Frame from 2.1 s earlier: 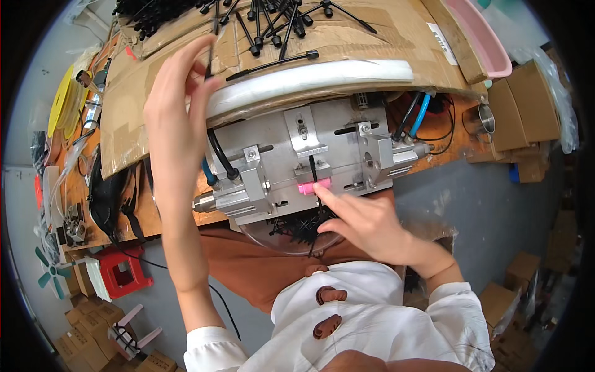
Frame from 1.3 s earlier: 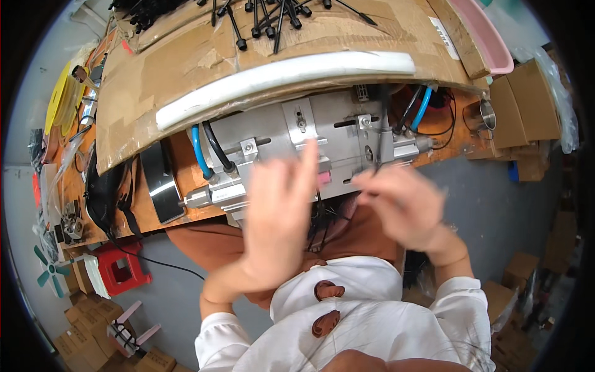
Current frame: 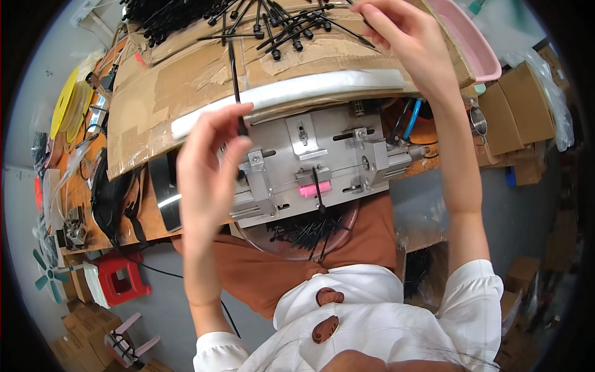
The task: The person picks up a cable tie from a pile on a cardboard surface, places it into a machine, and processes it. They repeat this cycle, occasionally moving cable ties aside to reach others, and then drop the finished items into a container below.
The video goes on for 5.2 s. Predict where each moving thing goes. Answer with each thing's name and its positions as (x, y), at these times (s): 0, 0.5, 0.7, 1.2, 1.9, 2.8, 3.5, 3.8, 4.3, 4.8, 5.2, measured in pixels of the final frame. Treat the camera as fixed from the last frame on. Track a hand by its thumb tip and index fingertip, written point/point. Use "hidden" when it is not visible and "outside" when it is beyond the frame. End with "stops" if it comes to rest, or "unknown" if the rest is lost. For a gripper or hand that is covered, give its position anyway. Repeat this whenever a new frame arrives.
black cable tie: (236, 88) (315, 175) (312, 177) hidden hidden hidden hidden hidden hidden hidden hidden
black cable tie: (353, 5) (433, 67) (424, 106) (313, 184) hidden hidden hidden hidden hidden hidden hidden
black cable tie: (231, 36) (231, 36) (231, 36) (215, 46) (311, 174) hidden hidden hidden hidden hidden hidden
black cable tie: hidden hidden hidden hidden hidden (230, 65) (314, 174) (314, 174) hidden hidden hidden
black cable tie: hidden hidden hidden hidden hidden (316, 38) (432, 40) (386, 129) (317, 185) hidden hidden
black cable tie: hidden hidden hidden hidden hidden hidden (286, 69) (286, 69) (286, 69) (283, 149) (282, 209)
black cable tie: hidden hidden hidden hidden hidden hidden hidden hidden hidden (287, 48) (370, 24)
left hand: (240, 143)/(245, 109) (313, 227)/(318, 187) (310, 229)/(315, 188) (244, 82)/(232, 77) (319, 223)/(316, 184) (210, 102)/(217, 92) (320, 224)/(320, 187) (318, 225)/(317, 187) (301, 214)/(295, 167) (272, 86)/(261, 85) (290, 222)/(278, 181)
right hand: (366, 19)/(357, 3) (439, 105)/(435, 88) (404, 166)/(413, 137) (319, 226)/(315, 193) (359, 3)/(354, 3) (331, 33)/(327, 31) (454, 37)/(418, 25) (372, 175)/(379, 142) (326, 222)/(320, 188) (308, 56)/(308, 46) (366, 21)/(349, 16)

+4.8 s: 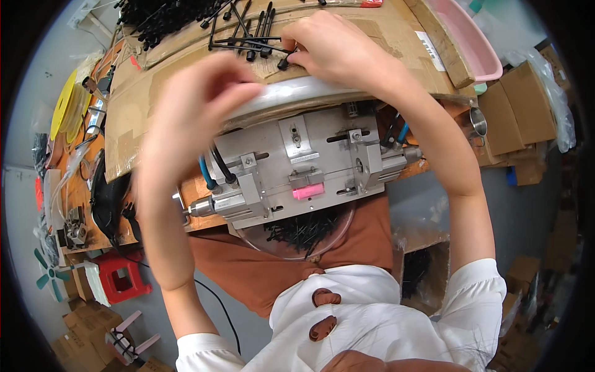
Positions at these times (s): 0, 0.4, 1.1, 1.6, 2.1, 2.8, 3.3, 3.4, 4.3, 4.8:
black cable tie: (268, 155) (270, 215) (311, 191) hidden hidden hidden hidden hidden hidden hidden
black cable tie: (274, 48) (357, 21) (339, 182) (305, 186) (306, 196) hidden hidden hidden hidden hidden
black cable tie: (286, 60) (286, 60) (286, 60) (286, 60) (274, 41) (314, 184) (307, 197) hidden hidden hidden
black cable tie: hidden (234, 60) (234, 60) (231, 89) (290, 179) (306, 198) hidden hidden hidden hidden
black cable tie: hidden hidden hidden (230, 62) (230, 62) (239, 66) (258, 158) (288, 178) hidden hidden
black cable tie: hidden hidden hidden hidden hidden (246, 38) (246, 38) (252, 46) (303, 188) hidden
black cable tie: hidden hidden hidden hidden hidden hidden (236, 52) (236, 52) (226, 55) (307, 181)
black cable tie: hidden hidden hidden hidden hidden hidden hidden hidden (263, 32) (299, 111)
left hand: (256, 90)/(246, 89) (280, 227)/(264, 188) (290, 159)/(295, 116) (236, 93)/(231, 77) (305, 232)/(298, 198) (253, 71)/(237, 58) (283, 212)/(276, 181) (304, 230)/(296, 195) (231, 61)/(225, 51) (312, 233)/(313, 196)
right hand: (296, 56)/(296, 45) (351, 18)/(334, 13) (338, 222)/(339, 189) (314, 227)/(309, 192) (282, 43)/(271, 34) (323, 227)/(316, 197) (285, 104)/(298, 73) (276, 38)/(278, 29) (315, 228)/(306, 199) (275, 15)/(274, 3)

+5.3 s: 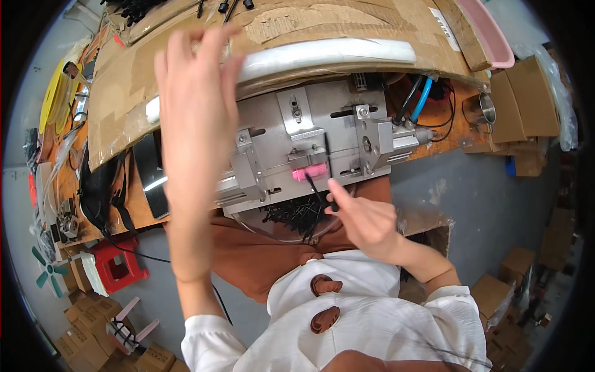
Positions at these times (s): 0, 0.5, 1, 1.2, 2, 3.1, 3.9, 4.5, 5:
black cable tie: (329, 167) (304, 169) (304, 169) hidden hidden hidden hidden hidden hidden
black cable tie: (230, 11) (223, 22) (276, 154) (302, 157) (301, 161) hidden hidden hidden hidden
black cable tie: (247, 4) (247, 4) (337, 4) (393, 17) (307, 170) hidden hidden hidden hidden
black cable tie: hidden hidden (191, 11) (191, 11) (203, 16) (301, 154) hidden hidden hidden
black cable tie: hidden hidden hidden hidden hidden hidden hidden (205, 15) (180, 87)
black cable tie: hidden hidden hidden hidden hidden hidden hidden (341, 10) (331, 23)
left hand: (230, 56)/(232, 33) (218, 62)/(220, 50) (282, 219)/(279, 177) (306, 214)/(307, 174) (191, 29)/(204, 14) (304, 214)/(305, 168) (201, 5)/outside (174, 56)/(187, 38) (209, 155)/(178, 93)
right hand: (336, 209)/(332, 180) (313, 176)/(302, 135) outside (393, 34)/(380, 16) (314, 213)/(309, 176) (356, 204)/(369, 154) outside outside (338, 22)/(335, 13)

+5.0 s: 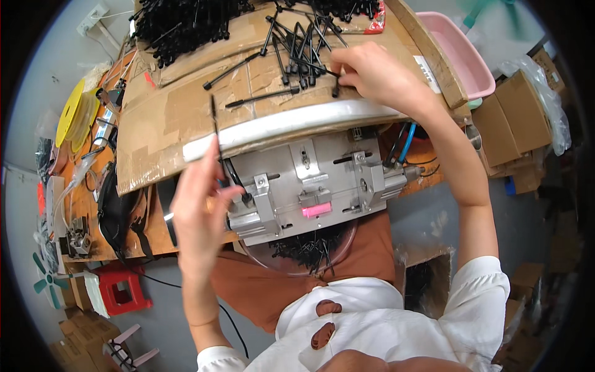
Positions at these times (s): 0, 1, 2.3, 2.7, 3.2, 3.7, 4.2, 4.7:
black cable tie: (337, 82) (362, 197) hidden hidden hidden hidden hidden hidden
black cable tie: (263, 97) (263, 97) (313, 192) (318, 208) hidden hidden hidden hidden
black cable tie: hidden (329, 71) (414, 70) (342, 205) (315, 200) (318, 205) hidden hidden
black cable tie: hidden hidden hidden hidden hidden (254, 148) (311, 196) hidden
black cable tie: hidden hidden hidden hidden (380, 59) (406, 76) (441, 106) (311, 202)
left hand: (236, 190)/(216, 136) (316, 216)/(316, 176) (314, 243)/(317, 207) (302, 148)/(318, 111) (271, 64)/(271, 55) (270, 209)/(264, 158) (316, 241)/(317, 206) (255, 104)/(254, 95)
right hand: (342, 78)/(339, 70) (357, 230)/(360, 198) (408, 76)/(406, 67) (344, 239)/(348, 209) (326, 238)/(318, 208) (378, 45)/(370, 34) (459, 96)/(441, 90) (315, 245)/(315, 213)

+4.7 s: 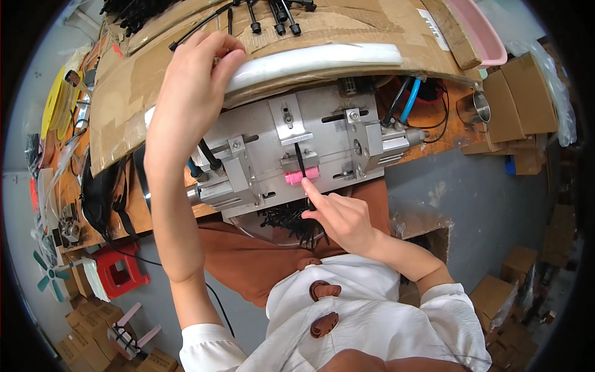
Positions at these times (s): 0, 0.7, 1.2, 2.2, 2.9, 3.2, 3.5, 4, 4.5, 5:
black cable tie: (200, 26) (200, 26) (200, 26) (300, 160) hidden hidden hidden hidden hidden hidden
black cable tie: (230, 23) (311, 157) (306, 176) hidden hidden hidden hidden hidden hidden hidden
black cable tie: hidden hidden (338, 16) (333, 19) (308, 170) (305, 168) (309, 172) hidden hidden hidden
black cable tie: hidden hidden (264, 17) (264, 17) (243, 27) (235, 31) (210, 99) (306, 157) (308, 182) hidden
black cable tie: hidden hidden hidden hidden hidden (296, 20) (288, 24) (302, 102) (313, 173) (305, 170)
left hand: (233, 57)/(233, 47) (308, 213)/(310, 173) (188, 68)/(204, 45) (310, 215)/(307, 176) (274, 21)/(269, 15) (224, 68)/(229, 52) (237, 164)/(228, 124) (306, 213)/(310, 172) (252, 104)/(258, 51) (232, 29)/(238, 5)
right hand: (306, 216)/(305, 180) outside (399, 56)/(391, 35) (346, 11)/(350, 6) (320, 212)/(313, 182) (318, 210)/(308, 176) (310, 25)/(298, 12) outside (332, 215)/(321, 188) (340, 176)/(324, 142)

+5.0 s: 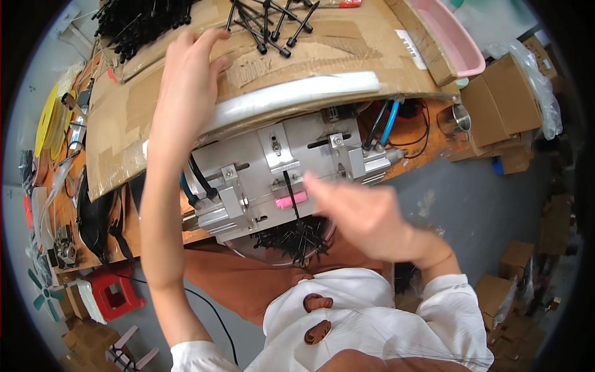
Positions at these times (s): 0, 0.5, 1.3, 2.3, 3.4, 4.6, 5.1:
black cable tie: hidden (194, 56) (193, 91) (292, 205) hidden hidden hidden
black cable tie: hidden (260, 1) (304, 13) (294, 191) hidden hidden hidden
black cable tie: hidden hidden (180, 67) (172, 66) (287, 187) hidden hidden
black cable tie: hidden hidden (290, 52) (290, 52) (358, 118) (295, 192) hidden
black cable tie: hidden hidden hidden hidden hidden (197, 127) (294, 183)
black cable tie: hidden hidden hidden hidden hidden (269, 33) (412, 31)
left hand: (221, 59)/(226, 34) (177, 82)/(183, 75) (208, 168)/(205, 126) (156, 89)/(166, 76) (286, 215)/(296, 171) (211, 185)/(210, 163) (294, 238)/(297, 198)
right hand: (327, 197)/(310, 167) (286, 13)/(284, 12) (310, 28)/(307, 23) (308, 232)/(303, 199) (363, 203)/(368, 176) (290, 30)/(286, 15) (413, 36)/(398, 27)

